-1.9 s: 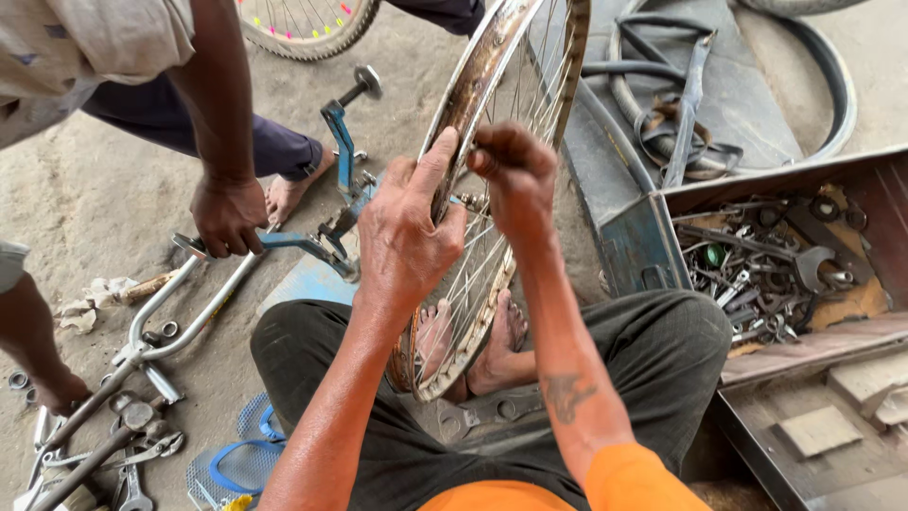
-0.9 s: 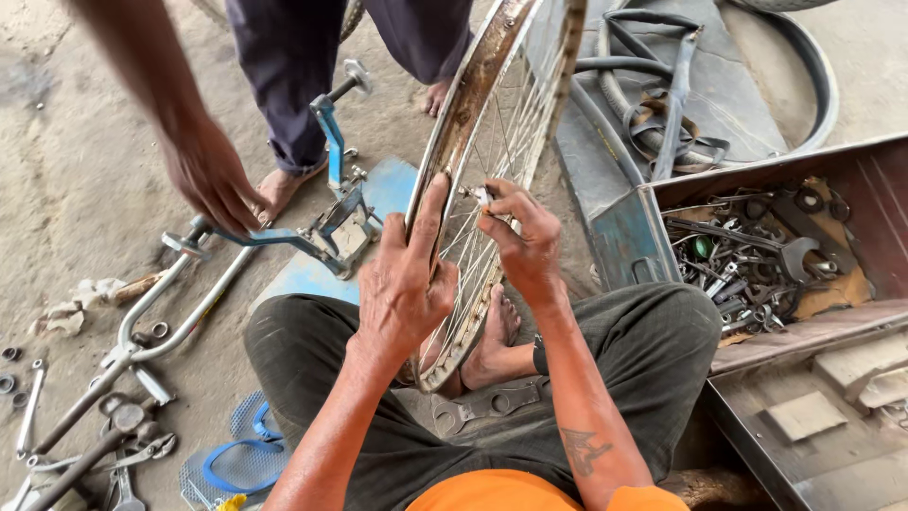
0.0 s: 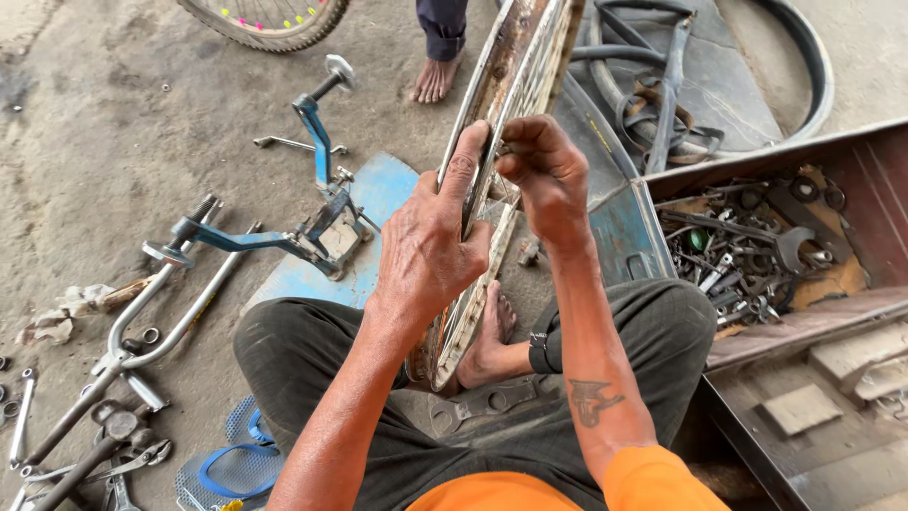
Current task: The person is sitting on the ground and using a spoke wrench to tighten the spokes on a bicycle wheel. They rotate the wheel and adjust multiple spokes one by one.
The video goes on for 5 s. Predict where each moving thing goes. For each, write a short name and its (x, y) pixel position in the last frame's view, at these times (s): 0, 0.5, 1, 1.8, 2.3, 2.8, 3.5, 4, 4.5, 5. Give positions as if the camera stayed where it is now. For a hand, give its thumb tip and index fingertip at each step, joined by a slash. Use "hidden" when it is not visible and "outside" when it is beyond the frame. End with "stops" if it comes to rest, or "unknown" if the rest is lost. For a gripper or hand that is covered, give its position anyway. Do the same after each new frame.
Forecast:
bare metal spoked bicycle wheel: (490, 177) (496, 182) (490, 186) (483, 202) (479, 191) (483, 188) (469, 200) stops
left hand: (470, 229)/(468, 124) (463, 227)/(472, 131) (461, 228)/(465, 138) (467, 245)/(448, 136) (470, 229)/(461, 116) (453, 215)/(446, 108) (439, 217)/(432, 115) (436, 220)/(427, 116) (442, 223)/(432, 120) (440, 222)/(431, 122)
right hand: (502, 156)/(501, 139) (507, 166)/(511, 152) (495, 170)/(495, 162) (499, 167)/(494, 155) (498, 159)/(489, 148) (462, 134)/(446, 109) (460, 159)/(467, 109) (444, 163)/(455, 130) (458, 150)/(448, 117) (453, 152)/(468, 124)

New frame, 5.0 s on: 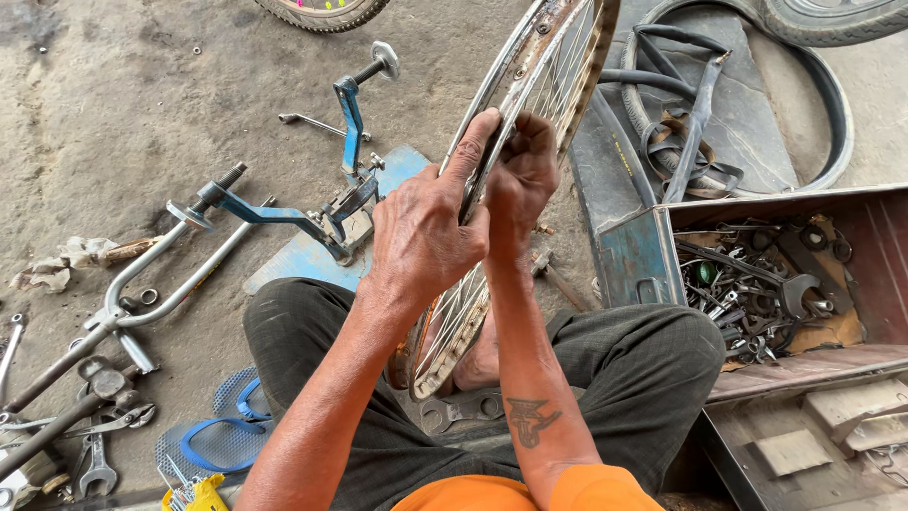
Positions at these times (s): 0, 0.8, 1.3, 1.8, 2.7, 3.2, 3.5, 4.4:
small ring-shaped spoke wrench: hidden (517, 181) (514, 165) (516, 174) hidden hidden (517, 134) (515, 172)
left hand: (472, 209)/(479, 108) (457, 261)/(451, 165) (471, 256)/(448, 153) (473, 231)/(489, 144) (475, 249)/(479, 135) (471, 225)/(475, 122) (467, 233)/(464, 127) (470, 255)/(483, 158)
right hand: (490, 143)/(509, 117) (520, 192)/(523, 186) (513, 170)/(516, 155) (489, 181)/(499, 178) (503, 179)/(505, 173) (492, 169)/(499, 163) (511, 157)/(515, 137) (525, 172)/(519, 162)

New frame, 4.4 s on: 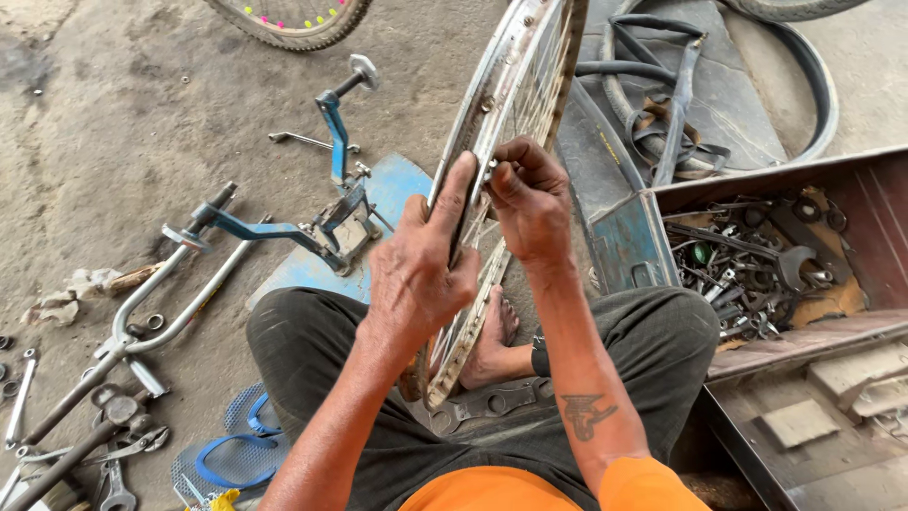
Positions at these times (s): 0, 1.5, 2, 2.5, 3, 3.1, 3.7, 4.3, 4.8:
bare metal spoked bicycle wheel: (492, 196) (504, 184) (496, 193) (490, 198) (490, 195) (491, 197) (493, 210) (493, 222) (497, 211)
small ring-shaped spoke wrench: (495, 169) (522, 148) (516, 137) (497, 172) (502, 157) hidden hidden hidden hidden
left hand: (456, 252)/(459, 157) (489, 224)/(487, 121) (453, 251)/(445, 154) (465, 245)/(465, 148) (472, 229)/(471, 125) (468, 223)/(471, 129) (494, 219)/(491, 129) (490, 227)/(483, 142) (494, 227)/(476, 129)
right hand: (504, 168)/(498, 159) (515, 149)/(513, 141) (521, 159)/(523, 153) (496, 190)/(500, 183) (496, 162)/(495, 159) (488, 181)/(495, 168) (489, 161)/(511, 130) (510, 168)/(496, 142) (517, 139)/(508, 127)

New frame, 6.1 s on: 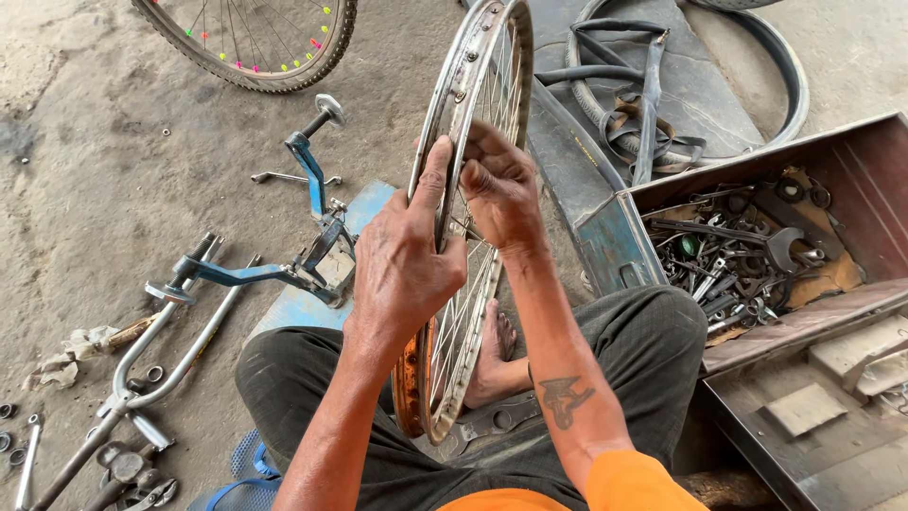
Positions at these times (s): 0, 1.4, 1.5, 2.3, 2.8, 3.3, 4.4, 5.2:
small ring-shaped spoke wrench: hidden (468, 216) (466, 221) (525, 204) (536, 205) (530, 209) (451, 184) (469, 167)
left hand: (445, 235)/(435, 133) (441, 281)/(425, 194) (443, 281)/(425, 193) (455, 269)/(438, 178) (447, 259)/(429, 166) (444, 258)/(426, 166) (431, 244)/(415, 155) (443, 216)/(435, 140)
right hand: (474, 175)/(461, 129) (473, 213)/(468, 203) (479, 218)/(471, 213) (563, 200)/(525, 193) (564, 215)/(545, 201) (568, 206)/(531, 212) (453, 205)/(454, 196) (455, 176)/(462, 161)

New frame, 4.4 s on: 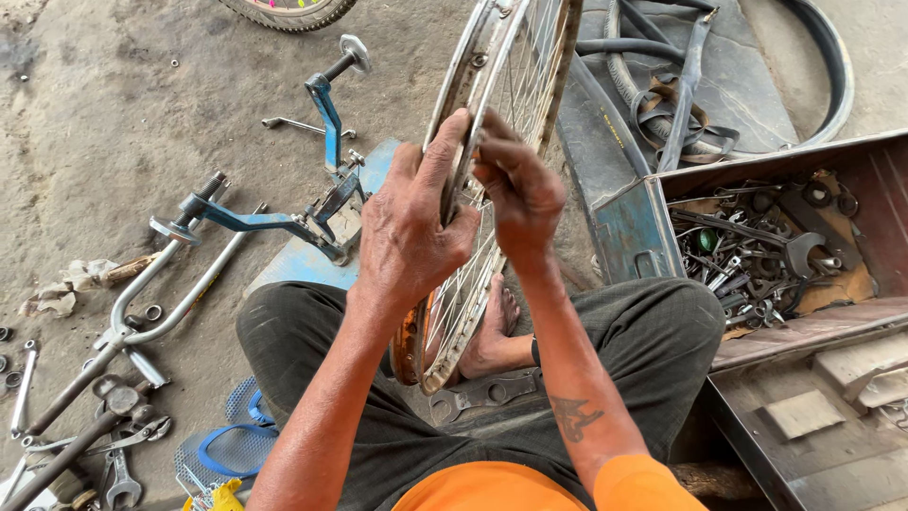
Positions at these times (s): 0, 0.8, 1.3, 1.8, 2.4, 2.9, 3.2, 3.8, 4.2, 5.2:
bare metal spoked bicycle wheel: (487, 182) (491, 176) (493, 181) (502, 178) (511, 163) (517, 158) (499, 159) (499, 179) (509, 176) (483, 167)
small ring-shaped spoke wrench: (480, 146) (501, 130) (510, 120) (519, 112) (538, 96) (502, 156) (500, 132) (499, 134) (494, 138) (480, 149)
left hand: (455, 208)/(449, 110) (471, 180)/(471, 96) (491, 171)/(491, 77) (484, 163)/(489, 81) (469, 218)/(472, 127) (464, 208)/(481, 116) (466, 203)/(469, 100) (478, 183)/(475, 102) (510, 164)/(515, 78) (451, 213)/(414, 143)
right hand: (479, 170)/(482, 160) (484, 138)/(494, 123) (519, 120)/(497, 101) (500, 119)/(501, 90) (529, 102)/(526, 74) (498, 158)/(496, 141) (500, 140)/(491, 120) (491, 143)/(498, 121) (506, 120)/(516, 118) (489, 171)/(492, 162)

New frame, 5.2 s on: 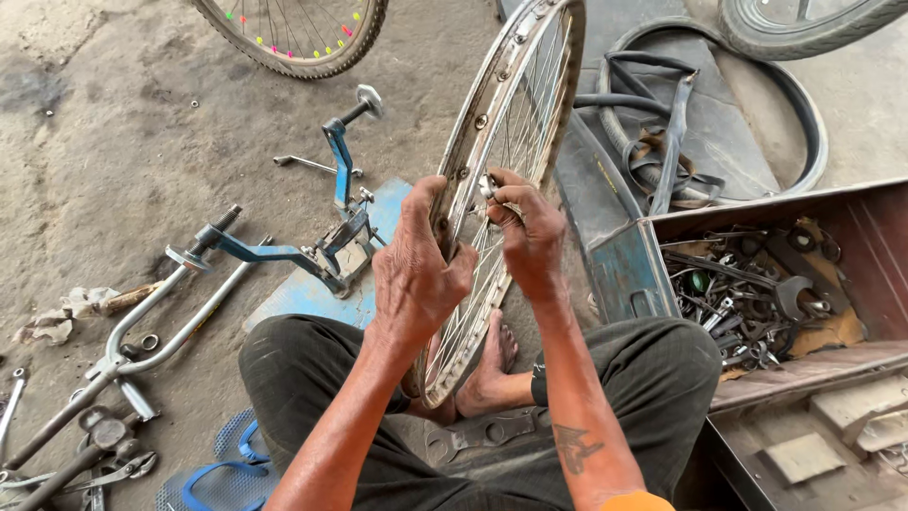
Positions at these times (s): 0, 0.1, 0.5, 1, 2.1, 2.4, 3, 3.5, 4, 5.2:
small ring-shaped spoke wrench: (488, 187) (484, 186) (484, 185) (503, 149) (483, 162) (490, 134) (524, 132) (552, 130) (501, 146) hidden
left hand: (461, 245)/(433, 179) (458, 245)/(425, 164) (458, 240)/(451, 164) (437, 277)/(435, 196) (473, 198)/(467, 108) (472, 194)/(464, 100) (490, 174)/(490, 102) (478, 251)/(444, 154) (475, 206)/(478, 107) (472, 195)/(481, 108)
right hand: (495, 208)/(498, 200) (482, 205)/(486, 195) (489, 193)/(486, 180) (518, 166)/(510, 154) (486, 163)/(488, 170) (490, 133)/(484, 130) (506, 142)/(506, 142) (550, 147)/(552, 151) (506, 147)/(505, 140) (481, 139)/(478, 134)

